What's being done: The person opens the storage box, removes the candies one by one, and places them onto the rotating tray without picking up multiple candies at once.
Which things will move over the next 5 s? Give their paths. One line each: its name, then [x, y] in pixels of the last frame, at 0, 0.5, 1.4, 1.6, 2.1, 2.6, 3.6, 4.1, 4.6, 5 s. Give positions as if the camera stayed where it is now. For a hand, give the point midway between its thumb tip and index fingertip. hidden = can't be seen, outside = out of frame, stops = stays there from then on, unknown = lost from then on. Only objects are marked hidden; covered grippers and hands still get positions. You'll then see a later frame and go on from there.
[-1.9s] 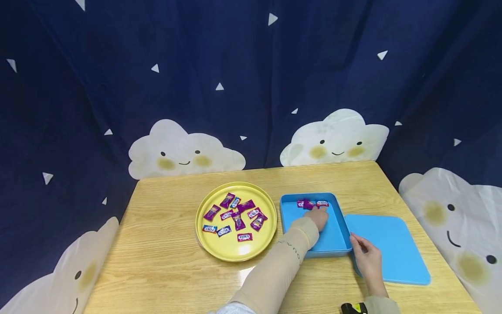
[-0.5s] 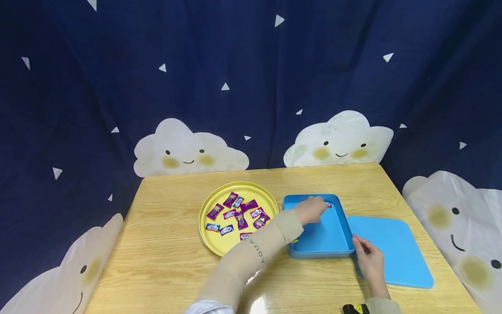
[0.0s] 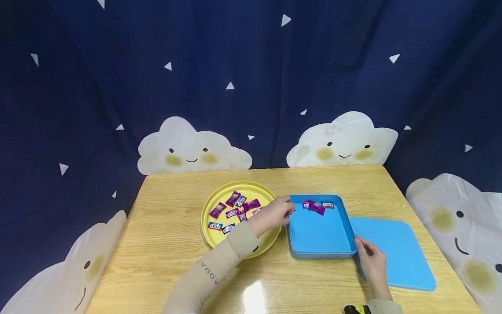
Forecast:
large purple wrapped candy: [316, 208] [316, 208] [316, 208] [316, 208] [316, 208] [316, 208] [316, 208] [316, 208] [323, 213] [321, 218]
left hand: [290, 216] [269, 232] [266, 243] [266, 243] [268, 223] [279, 183] [330, 205] [323, 210] [322, 213] [323, 217]

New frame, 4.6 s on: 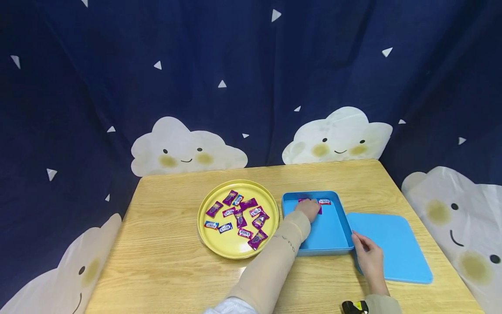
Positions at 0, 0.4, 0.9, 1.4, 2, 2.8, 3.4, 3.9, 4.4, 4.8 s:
large purple wrapped candy: [319, 210] [316, 216] [315, 217] [317, 207] [284, 211] [239, 239] [234, 247] [235, 247] [235, 248] [229, 247]
left hand: [319, 210] [319, 214] [318, 213] [320, 205] [287, 211] [241, 239] [234, 248] [232, 247] [234, 248] [250, 216]

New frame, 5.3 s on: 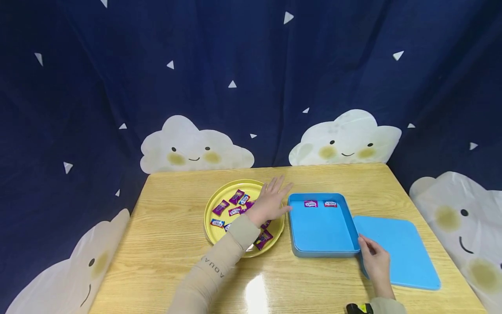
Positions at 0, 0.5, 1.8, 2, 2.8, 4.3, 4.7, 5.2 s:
small purple and white candy: [311, 203] [311, 203] hidden hidden hidden [261, 189] [257, 195] [256, 196]
left hand: [294, 195] [320, 204] [318, 209] [320, 208] [317, 211] [266, 191] [259, 197] [257, 197]

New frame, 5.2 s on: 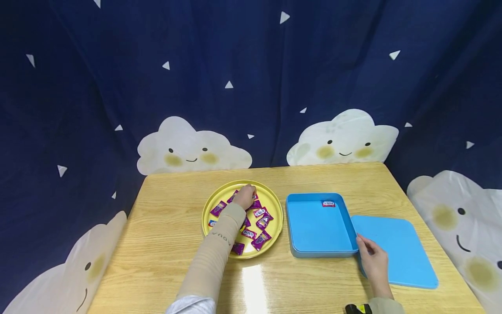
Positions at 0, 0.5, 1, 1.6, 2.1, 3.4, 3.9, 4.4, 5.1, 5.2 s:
left hand: [255, 197] [254, 198] [256, 182] [295, 178] [329, 194] [333, 214] [336, 214] [336, 213] [331, 213] [331, 213]

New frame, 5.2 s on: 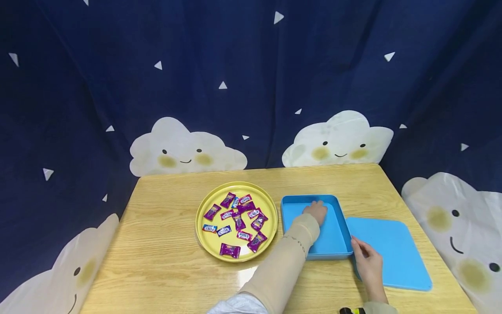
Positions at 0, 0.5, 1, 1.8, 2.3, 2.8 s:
small red and white candy: hidden hidden hidden [250, 217] [217, 238] hidden
left hand: [326, 215] [320, 215] [319, 203] [256, 219] [221, 239] unknown

